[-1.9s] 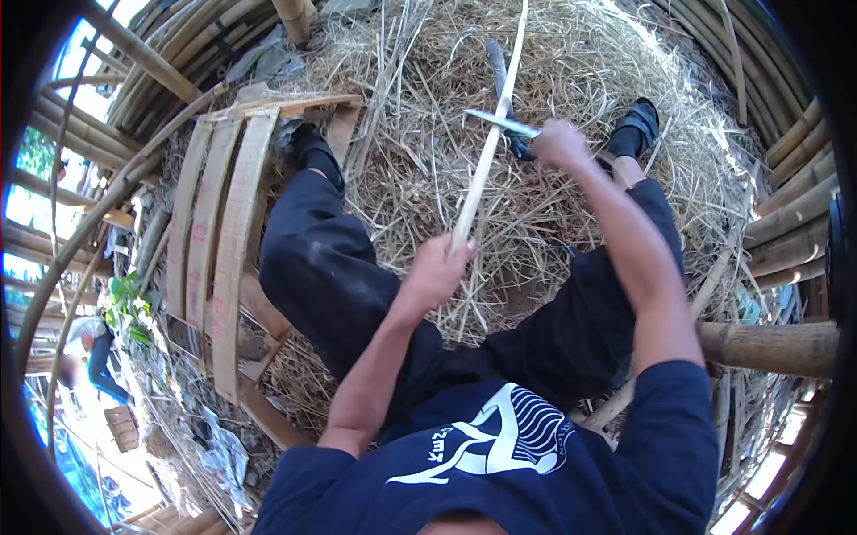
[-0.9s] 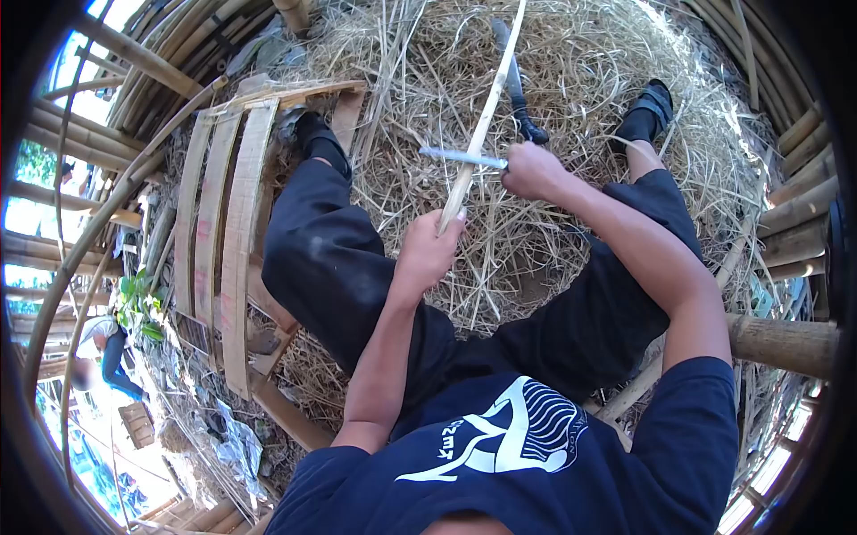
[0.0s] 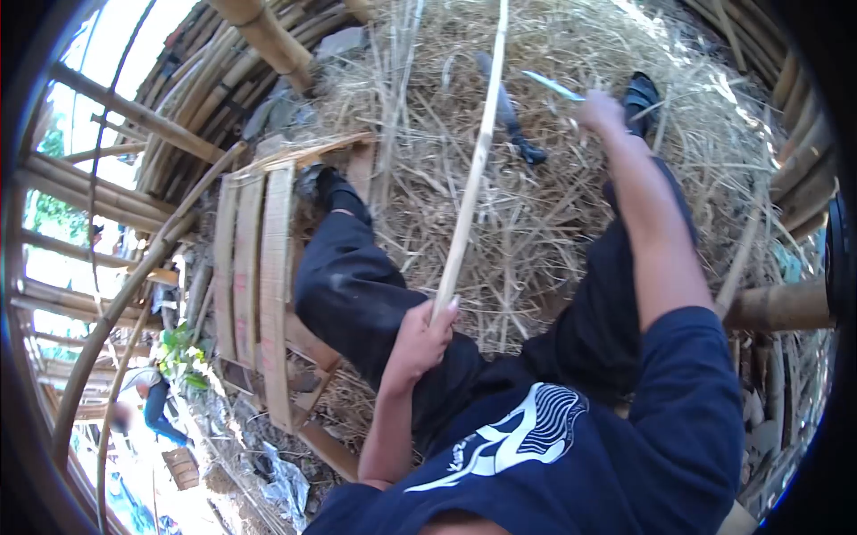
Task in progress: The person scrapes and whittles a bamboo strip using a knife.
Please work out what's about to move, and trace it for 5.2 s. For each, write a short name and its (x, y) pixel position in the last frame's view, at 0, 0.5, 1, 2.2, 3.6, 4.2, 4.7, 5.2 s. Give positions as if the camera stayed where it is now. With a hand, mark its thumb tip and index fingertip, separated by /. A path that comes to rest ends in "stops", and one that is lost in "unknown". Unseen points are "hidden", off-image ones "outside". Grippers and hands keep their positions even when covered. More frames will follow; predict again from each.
long pale bamboo strip: (478, 160) (472, 151) (465, 185) (467, 173) (453, 175) (464, 179) (462, 159) (461, 155)
small shiny knife: (560, 90) (458, 202) (549, 104) (467, 116) (484, 161) (474, 148) (450, 199) (522, 98)
left hand: (456, 301)/(455, 321) (459, 260)/(459, 279) (442, 332)/(441, 351) (444, 301)/(447, 321) (422, 322)/(418, 335) (439, 330)/(434, 340) (430, 315)/(424, 331) (429, 323)/(432, 338)
right hand: (574, 110)/(588, 110) (498, 203)/(507, 200) (575, 115)/(581, 113) (508, 131)/(514, 134) (522, 180)/(532, 181) (507, 154)/(516, 157) (497, 201)/(504, 198) (539, 116)/(550, 114)

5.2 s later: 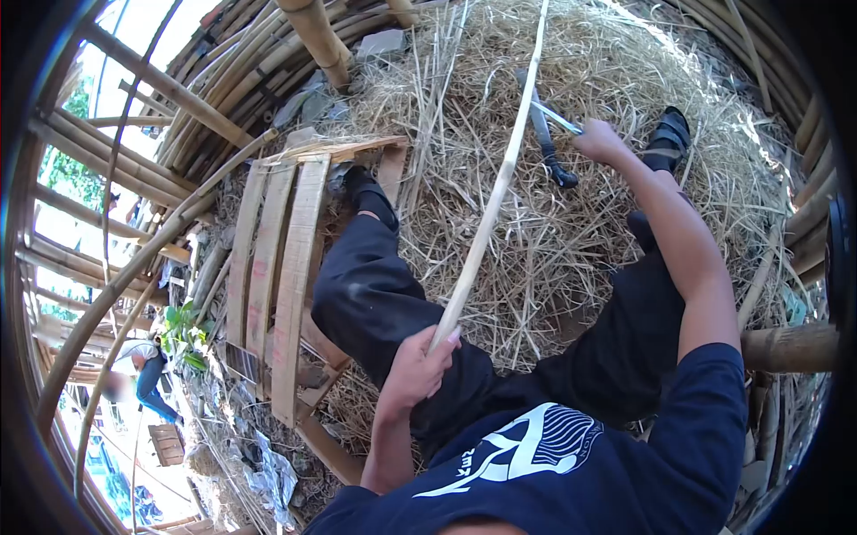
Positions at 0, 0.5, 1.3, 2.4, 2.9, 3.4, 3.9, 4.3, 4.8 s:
long pale bamboo strip: (506, 171) (493, 113) (494, 169) (488, 157) (497, 164) (481, 156) (500, 148) (505, 163) (502, 171)
small shiny knife: (562, 122) (567, 114) (523, 155) (502, 184) (498, 219) (589, 95) (479, 232) (489, 249) (583, 127)
left hand: (456, 333)/(456, 348) (453, 232)/(466, 246) (502, 247)/(497, 260) (489, 267)/(477, 264) (490, 272)/(487, 266) (462, 287)/(455, 280) (485, 280)/(480, 276) (485, 277)/(486, 278) (481, 293)/(477, 288)
right hand: (577, 141)/(586, 141) (580, 130)/(601, 140) (554, 172)/(564, 180) (535, 196)/(547, 204) (526, 214)/(539, 208) (585, 146)/(591, 147) (514, 243)/(530, 241) (524, 255)/(532, 251) (581, 134)/(588, 152)

